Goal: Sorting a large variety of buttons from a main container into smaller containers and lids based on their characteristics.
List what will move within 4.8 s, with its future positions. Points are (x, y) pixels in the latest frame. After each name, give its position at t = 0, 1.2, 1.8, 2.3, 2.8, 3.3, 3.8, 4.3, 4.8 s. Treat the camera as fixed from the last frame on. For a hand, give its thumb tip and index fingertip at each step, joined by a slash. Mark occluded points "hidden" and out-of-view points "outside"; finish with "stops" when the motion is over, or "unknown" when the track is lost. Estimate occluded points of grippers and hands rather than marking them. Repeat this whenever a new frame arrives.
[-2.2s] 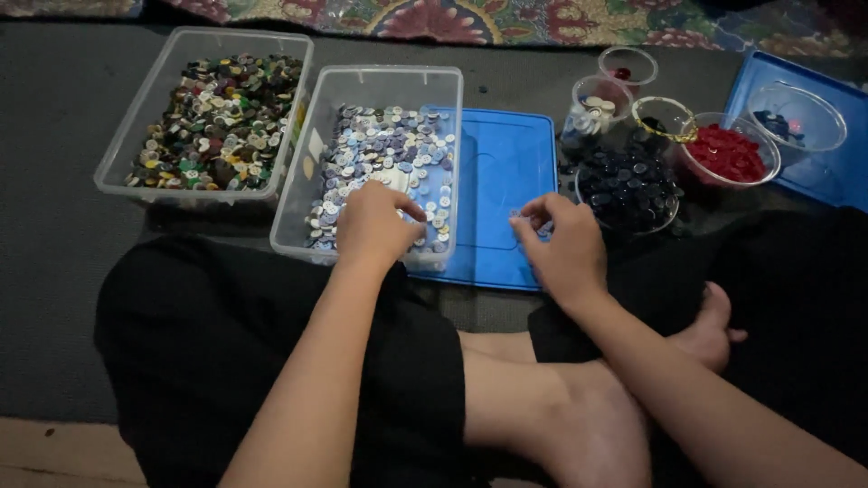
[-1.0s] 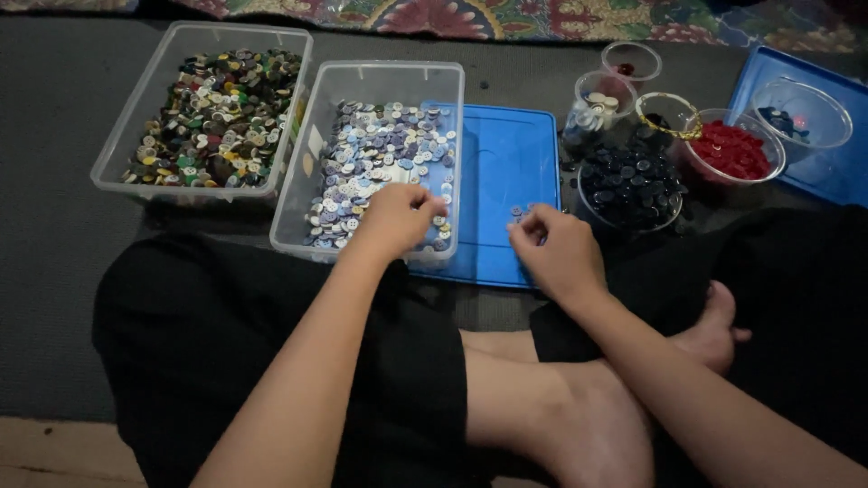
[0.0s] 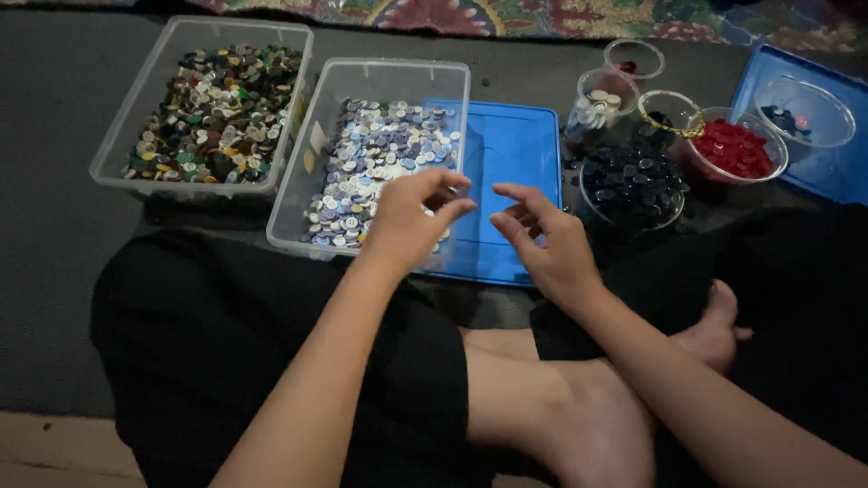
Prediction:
small purple button: (462, 192) (521, 210) hidden hidden hidden hidden hidden hidden hidden
dark purple button: hidden hidden hidden hidden (391, 176) (482, 174) (507, 181) (529, 200) (521, 204)
left hand: (468, 208)/(470, 188) (354, 188)/(358, 181) (320, 203)/(338, 193) (357, 183)/(358, 186) (385, 175)/(383, 176) (474, 171)/(476, 171) (502, 180)/(505, 180) (474, 159)/(479, 142) (348, 207)/(354, 191)
right hand: (496, 218)/(493, 188) (525, 218)/(525, 211) (526, 213)/(514, 203) (495, 212)/(480, 204) (485, 197)/(478, 184) (482, 196)/(487, 169) (513, 187)/(512, 176) (532, 196)/(541, 189) (529, 216)/(527, 201)

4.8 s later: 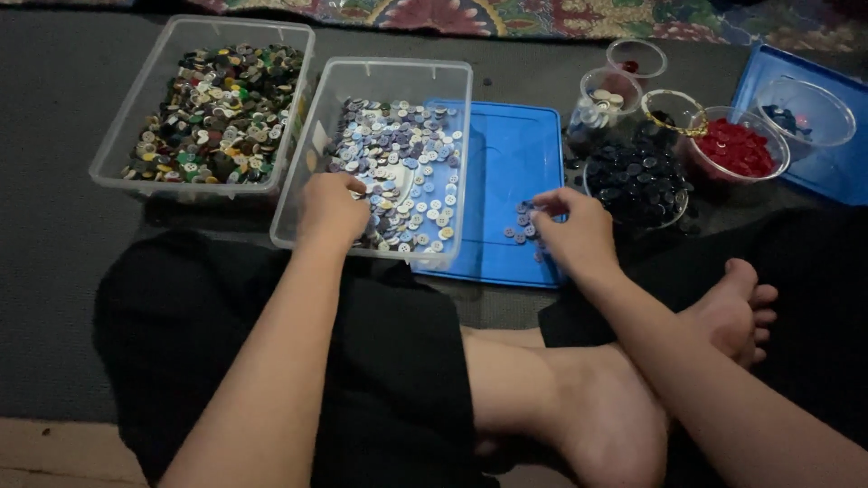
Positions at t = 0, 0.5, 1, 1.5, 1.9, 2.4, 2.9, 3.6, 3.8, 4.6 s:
small purple button: hidden hidden hidden (429, 165) (507, 179) (529, 210) (550, 206) hidden hidden hidden
small white button: hidden hidden hidden hidden hidden hidden (516, 216) (502, 215) (487, 176) hidden
left hand: (356, 209)/(361, 193) (388, 175)/(395, 174) (414, 224)/(415, 208) (426, 162)/(422, 165) (504, 175)/(498, 173) (517, 212)/(508, 221) (373, 165)/(383, 159) (390, 214)/(391, 205) (396, 217)/(398, 213) (466, 202)/(466, 193)
right hand: (538, 218)/(536, 203) (517, 214)/(510, 198) (520, 215)/(505, 200) (515, 208)/(506, 193) (519, 189)/(518, 165) (536, 206)/(529, 213) (553, 208)/(550, 208) (509, 216)/(513, 212) (489, 181)/(491, 173) (480, 210)/(478, 195)

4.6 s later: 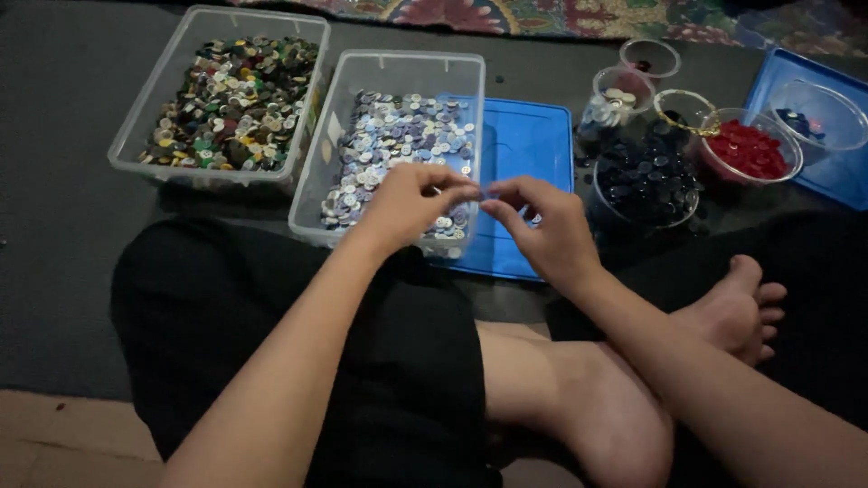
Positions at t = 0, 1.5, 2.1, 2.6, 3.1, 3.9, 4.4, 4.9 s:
left hand: (473, 198)/(473, 189) (470, 192)/(468, 195) (481, 198)/(480, 195) (424, 149)/(424, 149) (456, 170)/(456, 176) (443, 212)/(448, 210) (432, 210)/(432, 209) (432, 207)/(434, 206)
right hand: (488, 206)/(486, 191) (481, 200)/(478, 180) (504, 190)/(494, 182) (491, 192)/(490, 174) (531, 181)/(525, 183) (536, 203)/(531, 187) (529, 204)/(516, 185) (527, 204)/(514, 187)

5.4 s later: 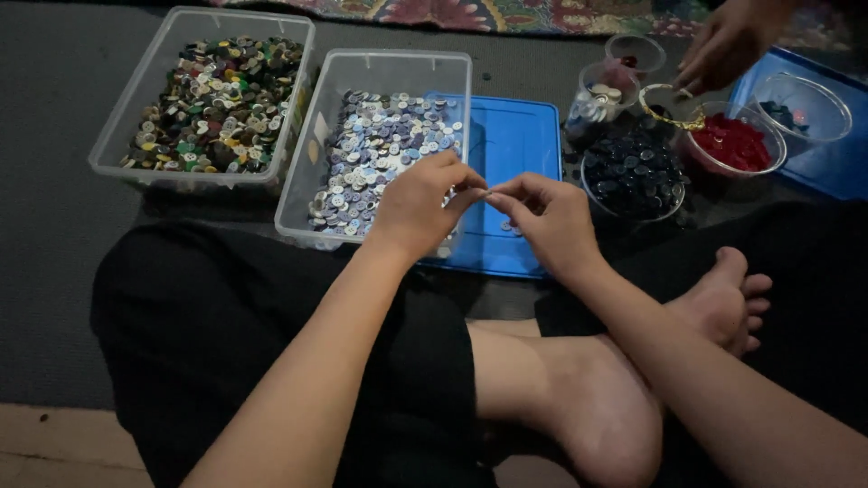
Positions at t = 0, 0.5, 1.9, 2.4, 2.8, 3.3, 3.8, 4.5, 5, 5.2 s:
small purple button: (486, 192) (525, 197) hidden hidden hidden hidden hidden hidden hidden hidden
small purple button: hidden hidden hidden hidden hidden hidden (487, 188) (540, 194) hidden hidden
left hand: (476, 192)/(479, 186) (427, 200)/(428, 189) (441, 212)/(430, 193) (435, 213)/(431, 202) (413, 212)/(421, 203) (418, 212)/(426, 209) (481, 186)/(479, 183) (436, 208)/(451, 194) (423, 202)/(425, 207) (439, 202)/(435, 199)
right hand: (496, 201)/(493, 198) (530, 203)/(529, 195) (538, 206)/(533, 208) (535, 207)/(524, 207) (529, 199)/(524, 200) (525, 201)/(519, 202) (489, 196)/(486, 192) (547, 209)/(543, 200) (556, 218)/(557, 202) (555, 218)/(553, 202)

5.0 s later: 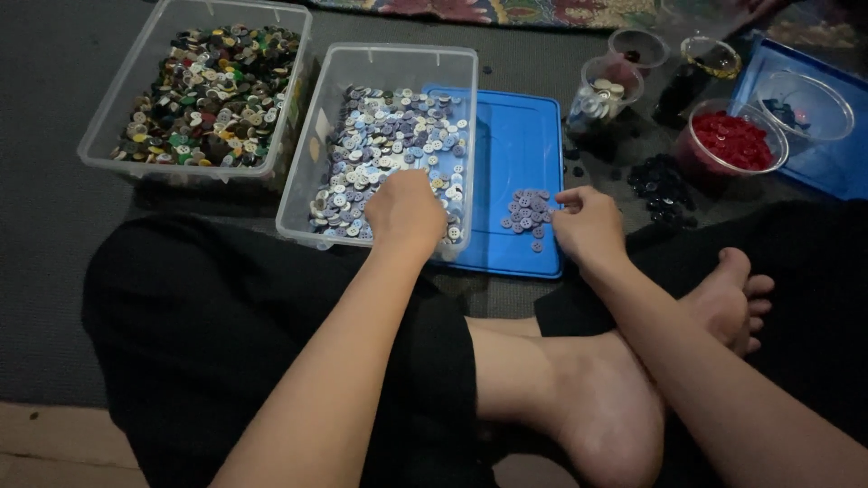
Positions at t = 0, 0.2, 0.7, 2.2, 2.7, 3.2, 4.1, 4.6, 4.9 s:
left hand: (421, 202)/(423, 206) (437, 202)/(433, 198) (422, 204)/(427, 198) (440, 154)/(436, 178) (448, 158)/(456, 154) (408, 212)/(414, 205) (427, 192)/(430, 203) (401, 189)/(416, 181) (409, 210)/(419, 204)
right hand: (559, 218)/(560, 202) (558, 218)/(555, 202) (558, 219)/(557, 197) (513, 184)/(514, 180) (526, 185)/(525, 192) (563, 208)/(551, 196) (553, 198)/(542, 179) (537, 195)/(522, 178) (535, 195)/(520, 178)

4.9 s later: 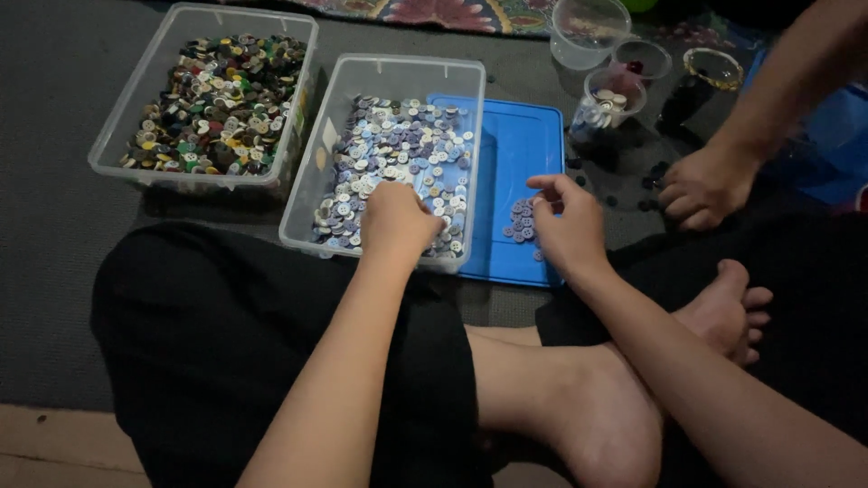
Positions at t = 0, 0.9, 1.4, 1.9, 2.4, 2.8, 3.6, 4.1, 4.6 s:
small purple button: hidden hidden hidden (470, 176) (476, 178) (498, 193) hidden hidden hidden
left hand: (419, 214)/(429, 208) (483, 176)/(468, 205) (445, 221)/(435, 222) (467, 175)/(467, 183) (472, 172)/(474, 178) (454, 172)/(454, 173) (440, 192)/(437, 193) (436, 214)/(440, 211) (442, 211)/(444, 206)
right hand: (543, 201)/(528, 185) (513, 194)/(512, 191) (556, 209)/(555, 196) (529, 185)/(520, 174) (501, 193)/(495, 176) (499, 196)/(497, 196) (525, 210)/(538, 183) (506, 241)/(513, 207) (519, 234)/(520, 218)

